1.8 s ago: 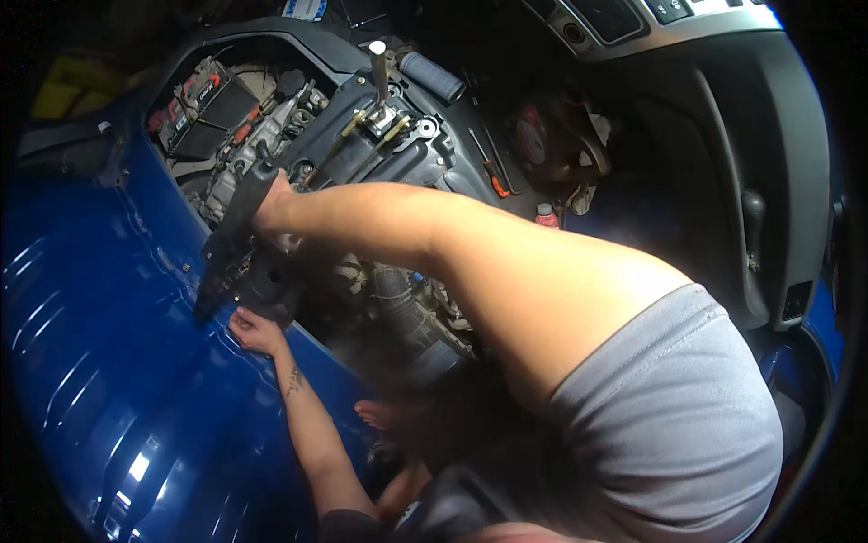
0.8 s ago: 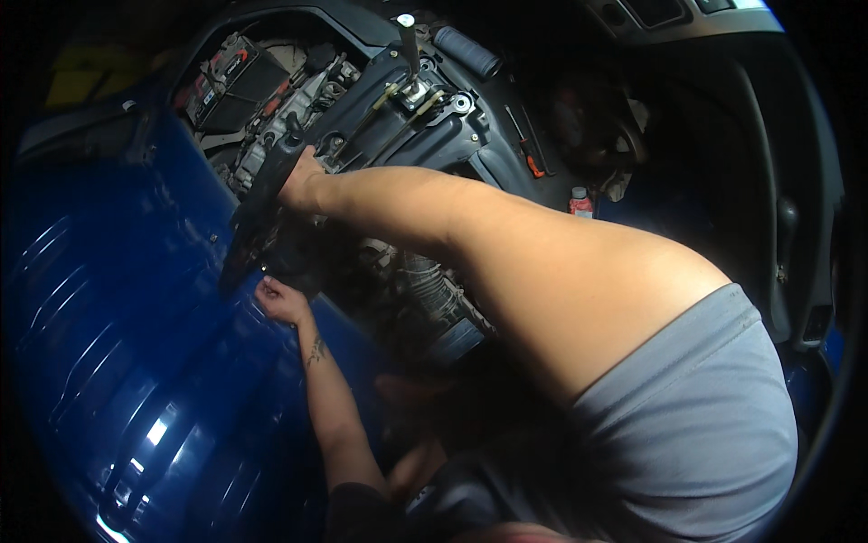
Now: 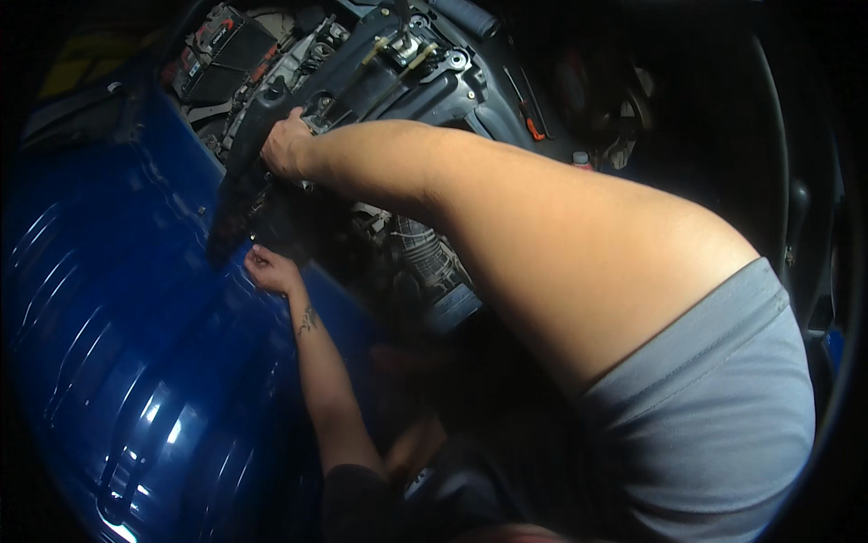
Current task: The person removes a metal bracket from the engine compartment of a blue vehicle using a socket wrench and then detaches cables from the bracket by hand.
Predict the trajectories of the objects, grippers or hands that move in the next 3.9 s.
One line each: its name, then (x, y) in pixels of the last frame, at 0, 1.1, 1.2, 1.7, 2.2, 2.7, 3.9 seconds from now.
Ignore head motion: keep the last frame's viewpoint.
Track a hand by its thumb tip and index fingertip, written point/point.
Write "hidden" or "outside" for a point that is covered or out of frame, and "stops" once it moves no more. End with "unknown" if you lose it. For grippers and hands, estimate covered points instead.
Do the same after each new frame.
right hand: (273, 157)/(276, 155) (280, 159)/(280, 158) (279, 155)/(279, 152) (300, 160)/(301, 145) (310, 116)/(309, 105) (288, 146)/(284, 135) outside/(507, 1)

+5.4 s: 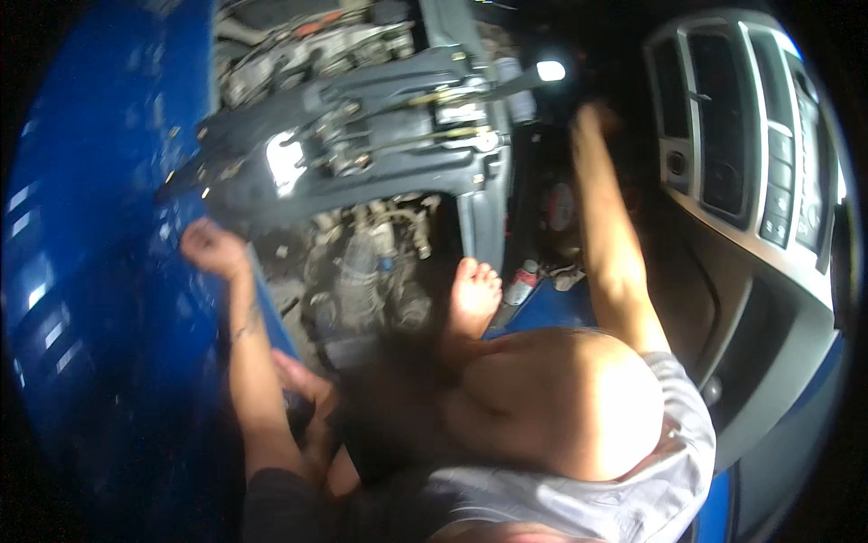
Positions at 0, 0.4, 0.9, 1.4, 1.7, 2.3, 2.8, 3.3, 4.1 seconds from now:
orange and black screwdriver: hidden hidden (363, 170) (346, 152) (333, 152) (331, 157) (386, 120) (365, 131) (327, 150)
left hand: (201, 218)/(201, 222) (510, 283)/(506, 249) (315, 156)/(338, 156) (315, 144)/(340, 141) (306, 150)/(323, 137) (321, 150)/(325, 146) (324, 145)/(341, 138) (304, 168)/(303, 136) (309, 155)/(316, 136)
right hand: (614, 115)/(619, 117) (487, 233)/(510, 238) (369, 183)/(356, 152) (362, 156)/(333, 139) (358, 149)/(332, 134) (344, 164)/(318, 134) (376, 148)/(387, 122) (351, 143)/(315, 133) (340, 154)/(322, 134)

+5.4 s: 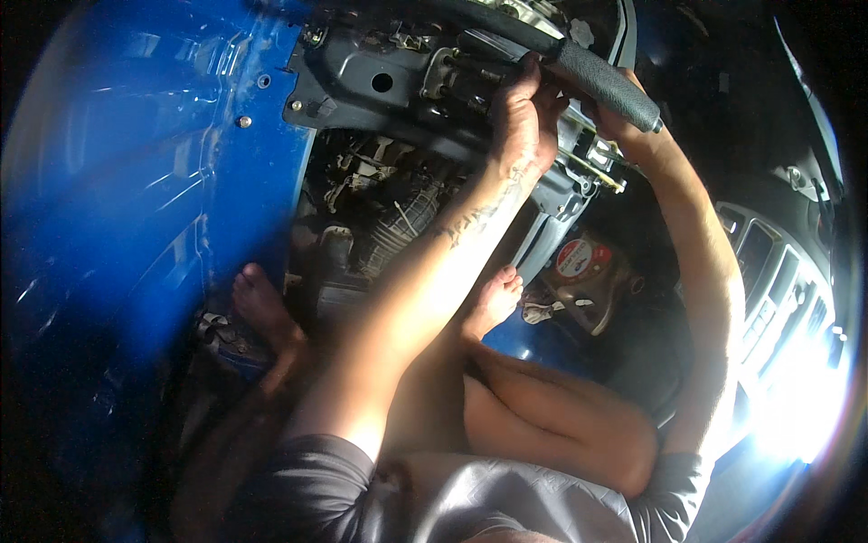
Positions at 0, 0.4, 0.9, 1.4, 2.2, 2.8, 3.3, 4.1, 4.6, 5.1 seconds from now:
left hand: (533, 59)/(545, 53) (516, 51)/(529, 46) (519, 58)/(524, 51) (525, 59)/(527, 51) (526, 66)/(526, 62) (517, 73)/(514, 59) (490, 58)/(509, 63) (472, 82)/(469, 43) (456, 65)/(448, 32) (451, 55)/(441, 26)
right hand: (572, 94)/(577, 82) (574, 92)/(583, 78) (560, 98)/(556, 63) (564, 97)/(563, 75) (555, 93)/(551, 79) (548, 97)/(552, 84) (544, 105)/(544, 103) (532, 225)/(534, 225) (527, 213)/(530, 217) (526, 229)/(536, 227)

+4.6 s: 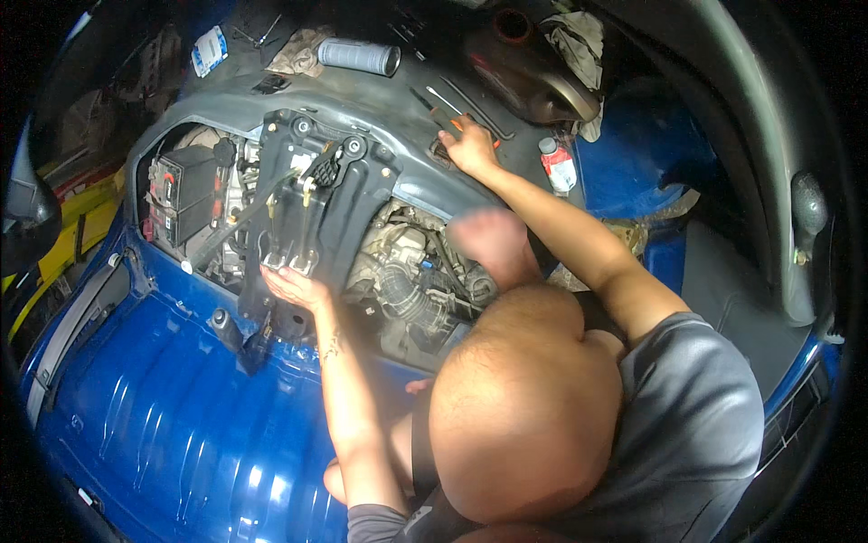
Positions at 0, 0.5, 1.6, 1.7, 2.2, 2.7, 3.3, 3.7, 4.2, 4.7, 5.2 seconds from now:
bronze motor oil jug: (532, 75) (532, 75) (546, 164) (553, 160) (537, 95) (536, 74) stops
dark gray cloth: hidden hidden hidden hidden hidden hidden (271, 48) (336, 58) (361, 31) (329, 25) hidden
left hand: (281, 266)/(263, 263) (277, 266)/(262, 263) (281, 265)/(264, 262) (282, 264)/(264, 261) (289, 260)/(267, 255) (285, 247)/(270, 242) (281, 249)/(274, 242) (283, 253)/(270, 245) (284, 255)/(269, 246) (286, 246)/(271, 240) (304, 243)/(277, 246)
right hand: (442, 133)/(454, 119) (450, 153)/(458, 127) (603, 202)/(605, 177) (599, 196)/(610, 171) (573, 130)/(599, 100) (312, 37)/(318, 9) (302, 22)/(293, 10) (381, 54)/(366, 41) outside (387, 14)/outside (391, 153)/(386, 99)

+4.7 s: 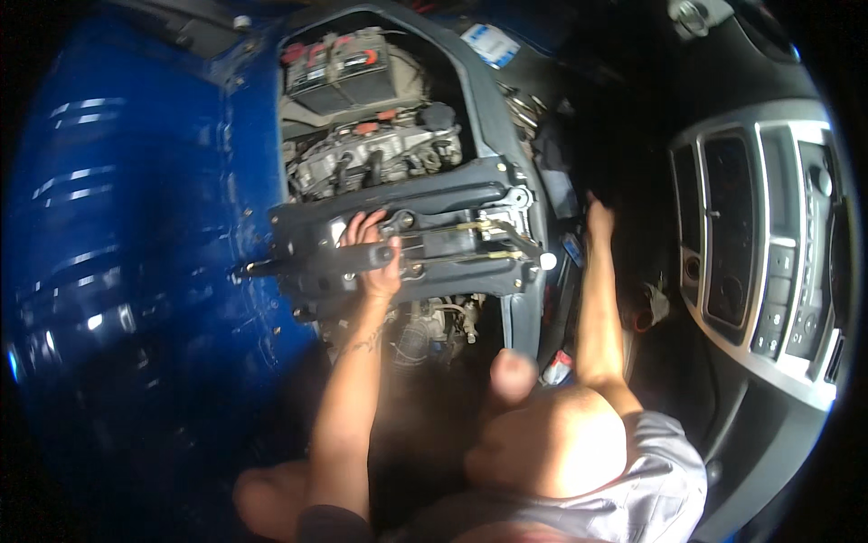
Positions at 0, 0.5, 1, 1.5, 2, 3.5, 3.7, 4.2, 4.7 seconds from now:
left hand: (398, 239)/(384, 216) (414, 256)/(384, 226) (287, 461)/(276, 447) outside outside (334, 434)/(327, 438) (330, 434)/(333, 441) (334, 437)/(325, 439) (326, 434)/(324, 442)
right hand: (594, 189)/(613, 183) (515, 270)/(553, 242) (509, 268)/(543, 233) (510, 260)/(530, 220) (509, 255)/(532, 224) (545, 268)/(569, 248) (543, 273)/(567, 252) (531, 283)/(555, 260) (525, 292)/(551, 269)

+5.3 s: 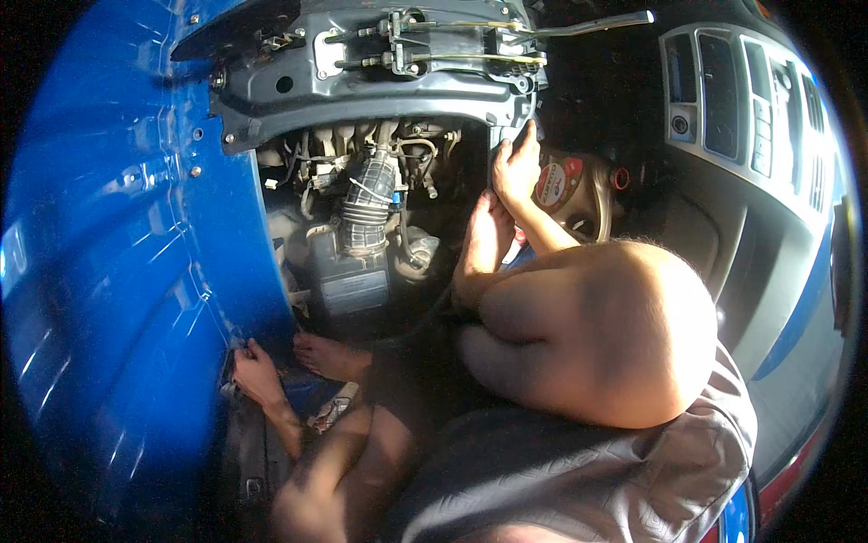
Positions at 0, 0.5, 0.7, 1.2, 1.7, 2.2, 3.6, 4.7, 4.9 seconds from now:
small metal bolt with washer: hidden (248, 362) (249, 350) (301, 311) (297, 283) (288, 293) hidden (265, 345) (267, 331)
left hand: (251, 338)/(250, 354) (249, 341)/(246, 345) (251, 351)/(244, 349) (304, 316)/(294, 297) (309, 293)/(278, 274) (293, 303)/(254, 292) (302, 316)/(292, 307) (265, 339)/(259, 343) (264, 342)/(257, 347)
right hand: (505, 142)/(534, 123) (429, 144)/(427, 109) (326, 175)/(295, 148) (335, 299)/(316, 287) (308, 282)/(294, 276) (306, 292)/(285, 275) (358, 303)/(348, 287) (371, 294)/(368, 273) (370, 290)/(363, 273)

